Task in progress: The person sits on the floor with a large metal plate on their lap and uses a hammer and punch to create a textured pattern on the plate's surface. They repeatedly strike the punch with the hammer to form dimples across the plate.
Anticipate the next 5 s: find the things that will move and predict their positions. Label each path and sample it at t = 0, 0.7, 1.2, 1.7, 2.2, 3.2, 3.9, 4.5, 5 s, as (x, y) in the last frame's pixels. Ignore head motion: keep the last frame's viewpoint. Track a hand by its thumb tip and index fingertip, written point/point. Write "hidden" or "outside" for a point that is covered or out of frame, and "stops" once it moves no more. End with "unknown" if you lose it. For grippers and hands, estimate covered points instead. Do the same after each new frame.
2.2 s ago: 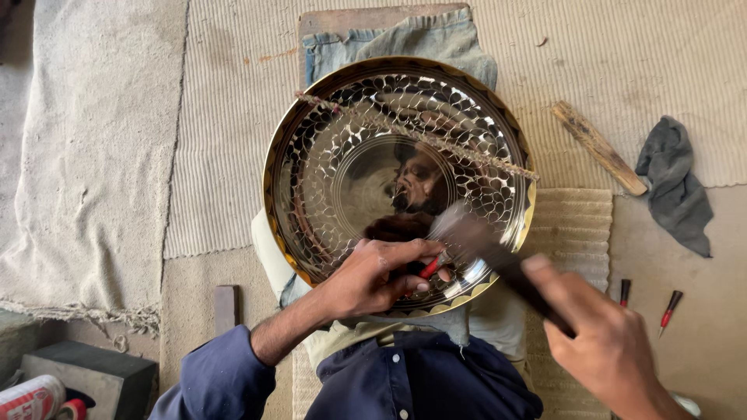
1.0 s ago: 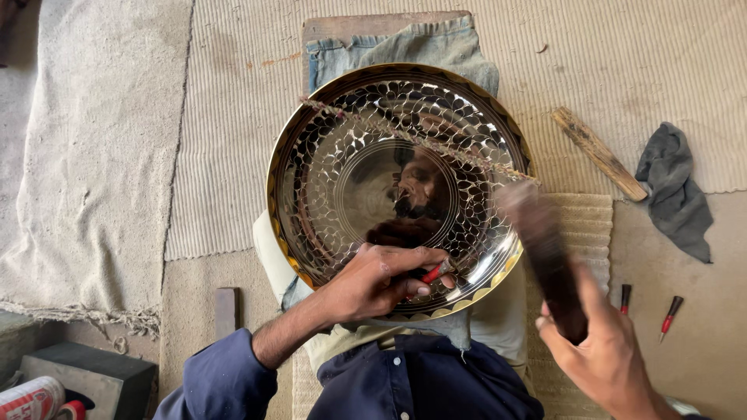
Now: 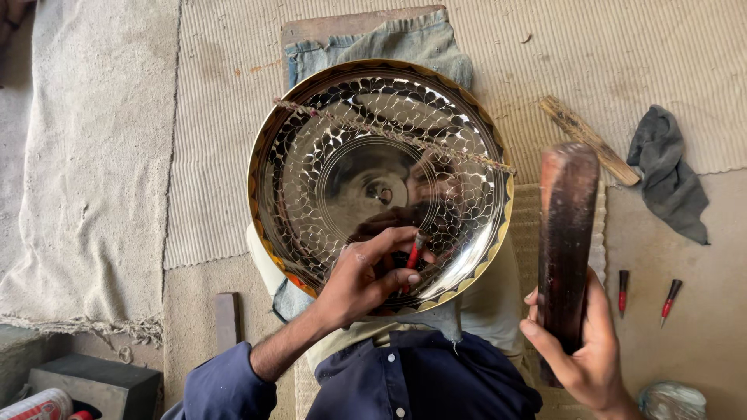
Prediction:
dark wooden mallet stick: (565, 257) (506, 240) (492, 257) (501, 253) (528, 240) (509, 258) (512, 245) (570, 239) (503, 209)
red-handled metal punch: (414, 254) (418, 255) (419, 258) (420, 257) (422, 259) (421, 263) (389, 234) (391, 246) (389, 248)
left hand: (416, 277)/(421, 234) (418, 278)/(430, 233) (418, 277)/(427, 232) (423, 279)/(430, 232) (422, 280)/(432, 234) (421, 282)/(433, 241) (400, 254)/(398, 222) (403, 262)/(389, 229) (402, 261)/(386, 232)
right hand: (531, 326)/(557, 271) (534, 299)/(536, 220) (543, 307)/(528, 231) (543, 304)/(546, 222) (546, 308)/(534, 235) (548, 310)/(544, 239) (519, 301)/(537, 240) (521, 279)/(544, 270) (514, 261)/(542, 185)

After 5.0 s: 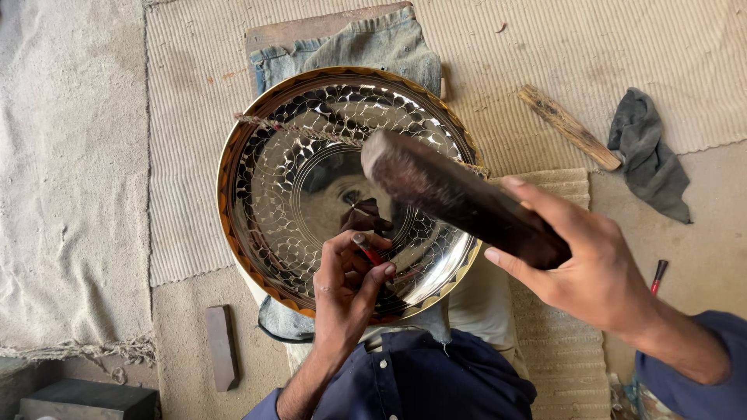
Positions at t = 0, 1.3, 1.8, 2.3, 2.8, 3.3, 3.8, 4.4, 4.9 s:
dark wooden mallet stick: (479, 208) (492, 215) (490, 214) (458, 208) (492, 228) (465, 211) (467, 213) (489, 175) (490, 179)
red-handled metal punch: (371, 253) (378, 253) (377, 253) (378, 251) (380, 258) (380, 252) (383, 253) stops
left hand: (385, 266)/(367, 237) (390, 265)/(374, 236) (391, 265)/(376, 235) (391, 265)/(378, 238) (389, 266)/(379, 238) (390, 267)/(382, 240) (392, 267)/(384, 237) stops
right hand: (494, 259)/(514, 181) (511, 220)/(435, 180) (512, 212)/(444, 187) (492, 230)/(445, 177) (494, 236)/(447, 179) (509, 233)/(463, 183) (510, 237)/(477, 168) (516, 234)/(480, 168) (520, 233)/(492, 166)

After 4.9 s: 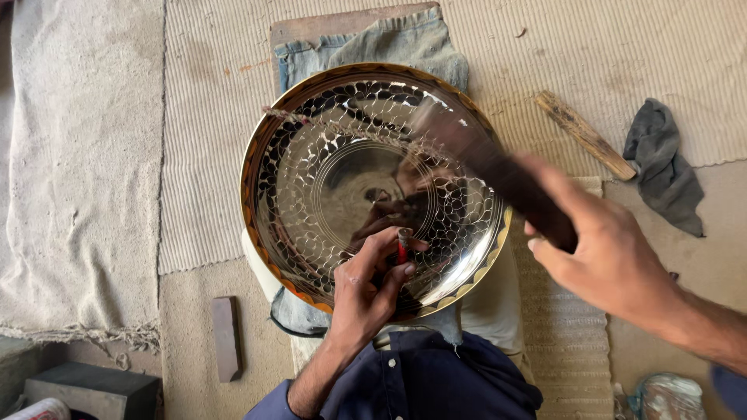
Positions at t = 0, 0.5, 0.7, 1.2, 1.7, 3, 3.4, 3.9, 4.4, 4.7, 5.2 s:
dark wooden mallet stick: (511, 182) (510, 194) (500, 204) (510, 240) (529, 252) (590, 252) (512, 243) (547, 212) (521, 225) (495, 245) (538, 225)
red-handled metal punch: (403, 250) (404, 251) (404, 252) (404, 254) (405, 257) (411, 255) (413, 254) (419, 254) (420, 256) stops
left hand: (410, 267)/(405, 232) (410, 269)/(406, 234) (410, 269)/(406, 233) (411, 270)/(409, 233) (411, 270)/(413, 232) (410, 276)/(420, 238) (414, 275)/(422, 238) (417, 277)/(423, 235) (419, 280)/(430, 239) (420, 277)/(428, 236) (421, 280)/(433, 243)
right hand: (537, 238)/(515, 170) (543, 248)/(510, 186) (551, 250)/(508, 197) (549, 259)/(502, 200) (552, 266)/(506, 206) (535, 295)/(582, 261) (524, 289)/(528, 224) (529, 274)/(538, 206) (532, 270)/(539, 209) (535, 272)/(532, 203) (546, 277)/(533, 207)

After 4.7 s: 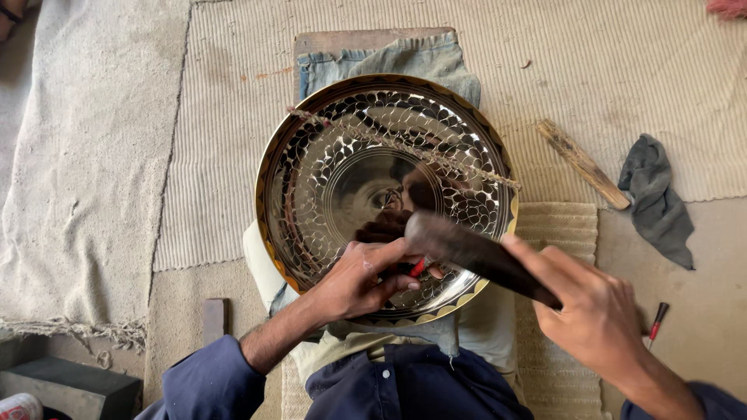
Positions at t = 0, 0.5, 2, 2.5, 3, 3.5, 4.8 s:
dark wooden mallet stick: (493, 261) (535, 245) (544, 283) (482, 276) (507, 254) (502, 254) (513, 213)
red-handled metal punch: (419, 267) (422, 268) (412, 262) (412, 267) (418, 264) (403, 241) (409, 248)
left hand: (419, 286)/(430, 247) (420, 289)/(435, 254) (408, 282)/(425, 247) (405, 280)/(429, 254) (405, 280)/(433, 251) (405, 263)/(415, 234) (406, 264)/(415, 234)
right hand: (528, 290)/(531, 223) (539, 296)/(532, 227) (497, 311)/(522, 301) (515, 314)/(529, 268) (517, 298)/(531, 239) (509, 297)/(532, 239) (516, 261)/(518, 205)

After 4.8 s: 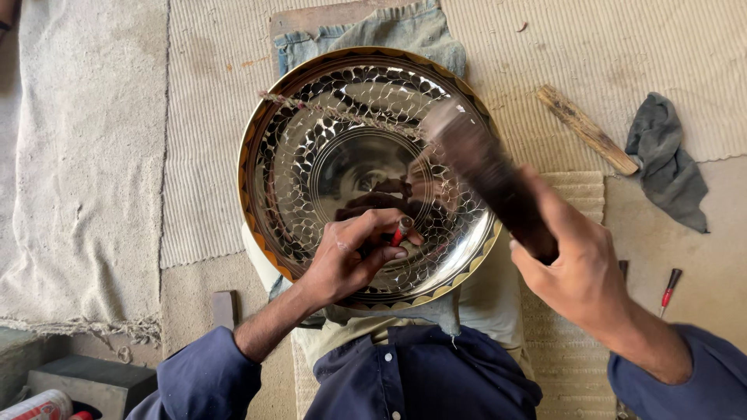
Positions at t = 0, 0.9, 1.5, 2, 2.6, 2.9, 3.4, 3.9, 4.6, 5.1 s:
dark wooden mallet stick: (502, 189) (519, 185) (497, 200) (508, 204) (539, 270) (573, 233) (510, 194) (490, 225) (493, 227) (483, 232)
right hand: (510, 239)/(506, 180) (512, 245)/(533, 167) (513, 242)/(515, 185) (526, 252)/(507, 194) (489, 281)/(516, 266) (520, 272)/(560, 247) (511, 248)/(511, 187) (514, 241)/(520, 181) (521, 234)/(524, 177) (513, 260)/(515, 215)

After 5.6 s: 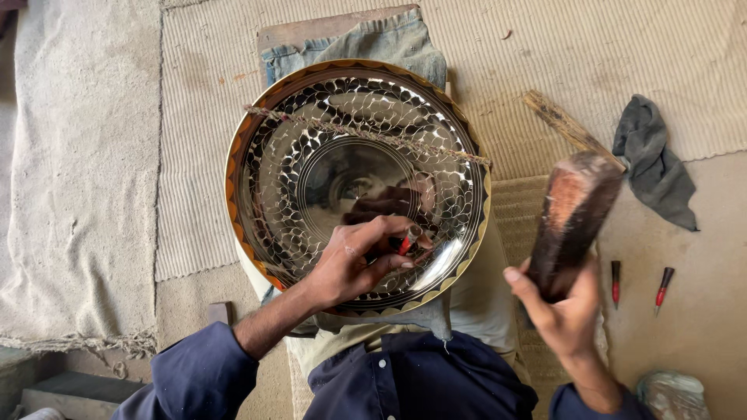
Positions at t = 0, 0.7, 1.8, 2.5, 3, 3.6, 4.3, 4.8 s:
dark wooden mallet stick: (567, 233) (496, 210) (522, 215) (511, 242) (516, 237) (631, 224) (542, 253) (593, 236)
red-handled metal punch: (407, 243) (407, 243) (411, 245) (410, 249) (414, 248) (410, 248) (399, 252) (406, 263)
left hand: (409, 267)/(411, 229) (406, 262)/(411, 227) (412, 266)/(417, 229) (411, 267)/(419, 231) (411, 267)/(421, 234) (411, 267)/(417, 232) (404, 273)/(406, 236) (409, 286)/(413, 242)
right hand: (516, 276)/(552, 248) (507, 251)/(500, 193) (530, 261)/(522, 198) (532, 261)/(531, 196) (552, 260)/(525, 209) (546, 256)/(569, 232) (501, 282)/(524, 244) (534, 288)/(575, 251)

